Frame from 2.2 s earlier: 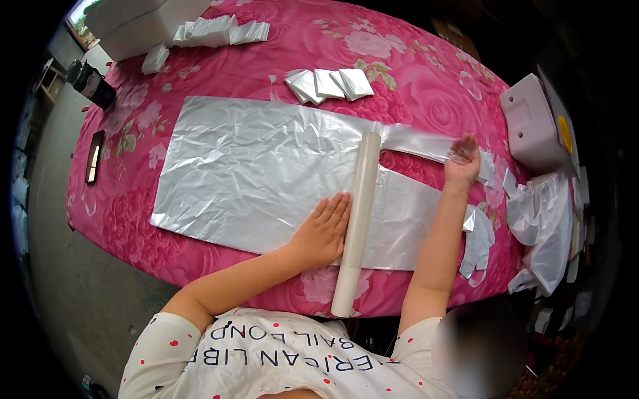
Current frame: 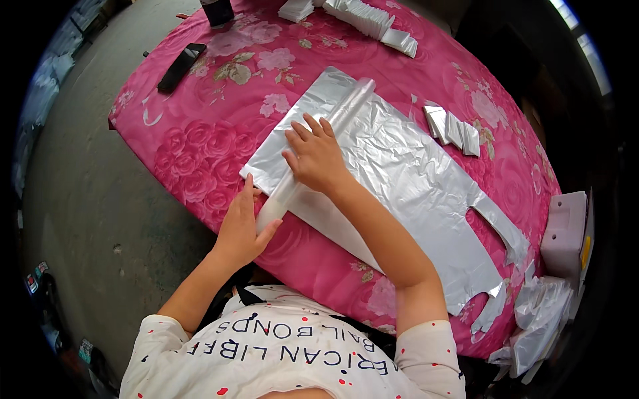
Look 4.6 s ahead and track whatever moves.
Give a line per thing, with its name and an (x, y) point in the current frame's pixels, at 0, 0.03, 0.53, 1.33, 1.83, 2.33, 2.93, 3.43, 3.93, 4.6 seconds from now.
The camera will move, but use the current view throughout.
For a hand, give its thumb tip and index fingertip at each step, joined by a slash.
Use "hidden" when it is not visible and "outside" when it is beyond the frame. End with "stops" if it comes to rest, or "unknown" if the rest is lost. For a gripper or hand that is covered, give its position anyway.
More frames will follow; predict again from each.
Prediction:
white plastic tube: (312, 152) (305, 152) (326, 140) (356, 207) (307, 225) (293, 240) (300, 257) (334, 266) (369, 210) (441, 205)
translucent plastic bag: (319, 142) (314, 140) (339, 125) (396, 183) (343, 207) (338, 220) (369, 215) (392, 209) (402, 204) (387, 221)
left hand: (274, 221)/(249, 175) (273, 223)/(247, 176) (283, 233)/(271, 200) (343, 245)/(342, 238) (294, 266)/(284, 242) (279, 271)/(276, 272) (268, 296)/(277, 291) (274, 260)/(287, 244) (346, 280)/(376, 249) (353, 296)/(380, 257)
right hand: (292, 160)/(295, 129) (284, 151)/(290, 121) (311, 132)/(343, 120) (360, 205)/(359, 190) (402, 184)/(408, 176) (404, 182)/(402, 179) (433, 182)/(431, 184) (451, 172)/(449, 175) (440, 162)/(439, 162) (438, 226)/(448, 204)

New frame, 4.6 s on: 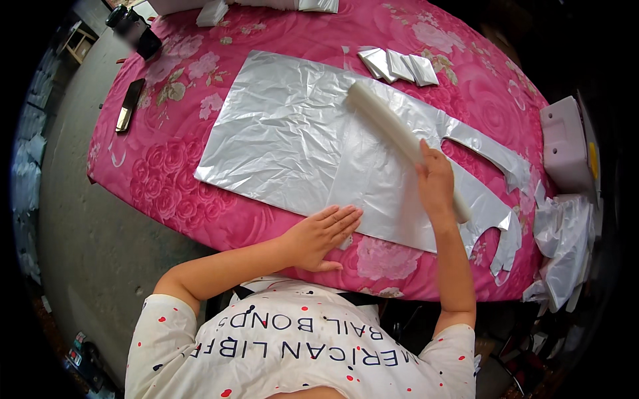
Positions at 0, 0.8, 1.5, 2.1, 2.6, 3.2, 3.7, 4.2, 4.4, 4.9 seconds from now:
white plastic tube: (411, 148) (373, 110) (373, 119) stops
translucent plastic bag: (354, 180) (350, 188) (343, 211) (359, 161) (358, 165) (346, 201) (343, 171) (350, 175) (351, 176) (305, 190)
left hand: (343, 267)/(359, 220) (321, 270)/(336, 254) (326, 229)/(346, 195) (347, 197)/(348, 156) (347, 201)/(353, 166) (323, 219)/(343, 198) (338, 180)/(316, 146) (365, 203)/(347, 149) (366, 205)/(345, 148) (264, 268)/(272, 270)
right hand: (416, 170)/(418, 144) (388, 137)/(378, 115) (359, 209)/(352, 196) (365, 176)/(366, 186) (365, 180)/(367, 154) (362, 210)/(353, 200) (357, 171)/(362, 185) (355, 179)/(363, 186) (363, 191)/(374, 183) (271, 210)/(281, 165)

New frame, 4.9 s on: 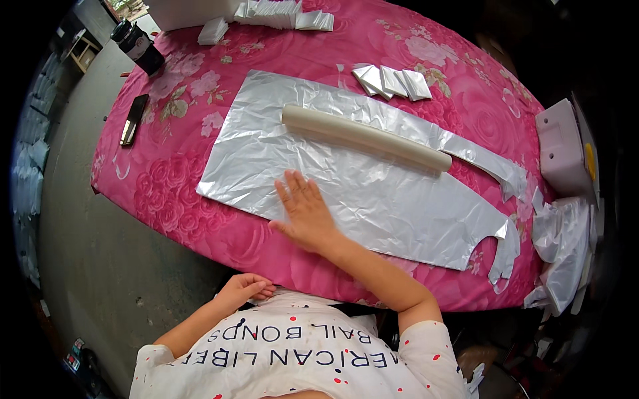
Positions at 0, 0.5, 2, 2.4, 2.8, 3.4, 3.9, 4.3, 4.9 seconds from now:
white plastic tube: (367, 136) (367, 136) (390, 192) (408, 206) (407, 206) (410, 206) (406, 207) (412, 215) (411, 215)
translucent plastic bag: (303, 204) (256, 272) (421, 84) stops
translucent plastic bag: (329, 170) (329, 170) (329, 170) (366, 175) (366, 174) (365, 174) (336, 166) (344, 169) (343, 169)
left hand: (264, 280)/(271, 282) (254, 283)/(256, 268) (399, 249)/(405, 205) (402, 262)/(417, 226) (401, 261)/(416, 226) (415, 218)/(411, 223) (273, 139)/(285, 127) (400, 216)/(410, 186) (395, 217)/(404, 186)
right hand: (270, 224)/(280, 181) (265, 265)/(263, 256) (434, 227)/(445, 207) (499, 233)/(503, 230) (502, 244)/(505, 241) (395, 246)/(404, 235) (379, 275)/(396, 275) (384, 279)/(399, 283) (460, 141)/(449, 139)

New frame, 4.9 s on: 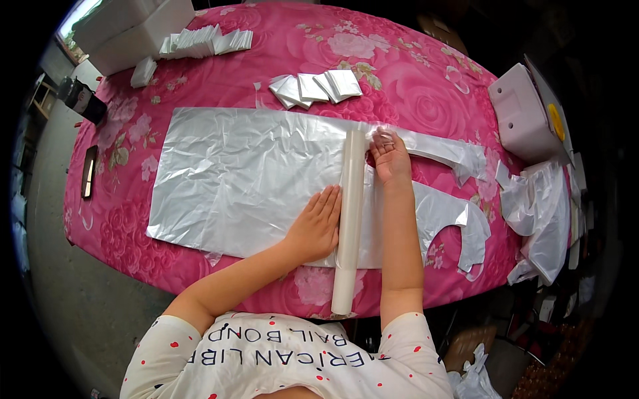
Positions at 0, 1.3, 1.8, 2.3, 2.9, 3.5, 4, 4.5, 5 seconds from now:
white plastic tube: (350, 221) (352, 220) (248, 213) (211, 200) (183, 208) (243, 212) (247, 249) (233, 276) (227, 296)
translucent plastic bag: (285, 185) (258, 186) (255, 189) (216, 174) (189, 170) (254, 171) (265, 220) (247, 249) (325, 194)
left hand: (335, 226)/(338, 193) (177, 203)/(178, 188) (160, 225)/(156, 208) (183, 271)/(170, 255) (172, 289)/(209, 267) (226, 306)/(259, 288) (230, 287)/(237, 289) (222, 313)/(231, 308) (198, 341)/(209, 329)
right hand: (398, 132)/(386, 132) (338, 252)/(340, 221) (214, 305)/(196, 290) (191, 203)/(181, 178) (161, 170)/(167, 163) (220, 189)/(230, 166) (281, 167)/(284, 157) (277, 193)/(282, 196) (376, 139)/(378, 143)

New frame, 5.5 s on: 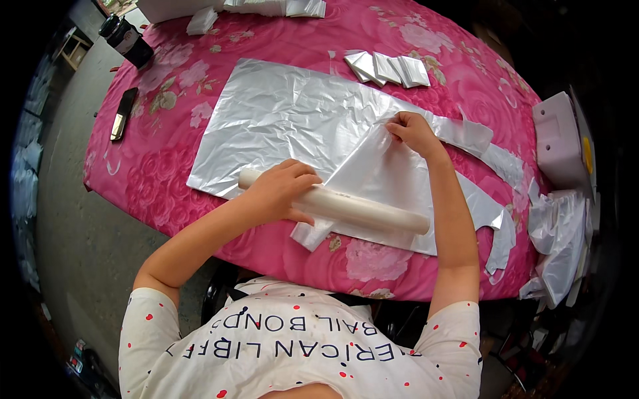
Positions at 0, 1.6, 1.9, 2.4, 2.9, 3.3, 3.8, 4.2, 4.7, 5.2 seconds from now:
white plastic tube: (334, 202) (351, 196) (372, 121) stops
translucent plastic bag: (346, 180) (345, 211) (341, 190) (332, 220) (333, 219) (351, 169) (350, 172) (347, 186) (345, 177) (350, 173)
left hand: (309, 217)/(315, 192) (326, 284)/(347, 246) (318, 283)/(342, 253) (303, 271)/(311, 261) (316, 229)/(333, 207) (335, 207)/(336, 168) (337, 212)/(342, 172) (326, 205)/(344, 187) (326, 195)/(330, 166) (351, 192)/(349, 146)
right hand: (389, 126)/(391, 131) (357, 207)/(352, 182) (374, 132)/(372, 110) (347, 231)/(332, 215) (351, 220)/(344, 208) (356, 183)/(356, 197) (355, 192)/(360, 165) (362, 195)/(351, 179) (358, 190)/(356, 187) (356, 173)/(359, 184)

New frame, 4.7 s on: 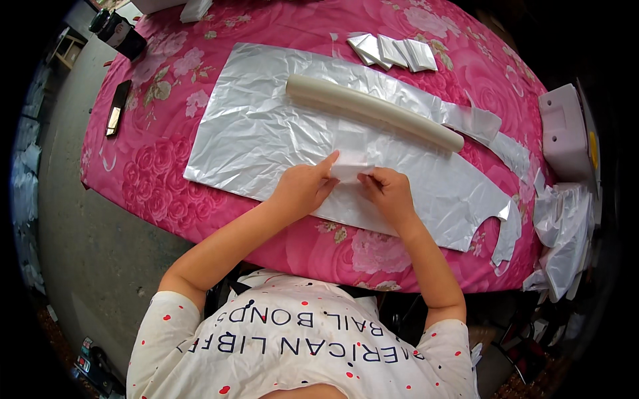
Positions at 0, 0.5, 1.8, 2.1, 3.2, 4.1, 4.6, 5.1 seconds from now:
white plastic tube: (376, 109) (376, 109) (376, 109) (376, 109) (376, 109) (391, 124) (422, 185) (422, 197)
translucent plastic bag: (350, 165) (355, 161) (245, 247) (310, 162) (444, 66) stops
left hand: (330, 184)/(334, 153) (356, 180)/(354, 132) (248, 273)/(253, 271) (261, 247)/(255, 225) (286, 243)/(288, 223) unknown
right hand: (363, 179)/(362, 175) (361, 160)/(365, 172) (234, 269)/(227, 238) (320, 153)/(321, 148) (510, 151)/(515, 150) (419, 165)/(431, 138) (402, 223)/(428, 197) (497, 216)/(503, 208)

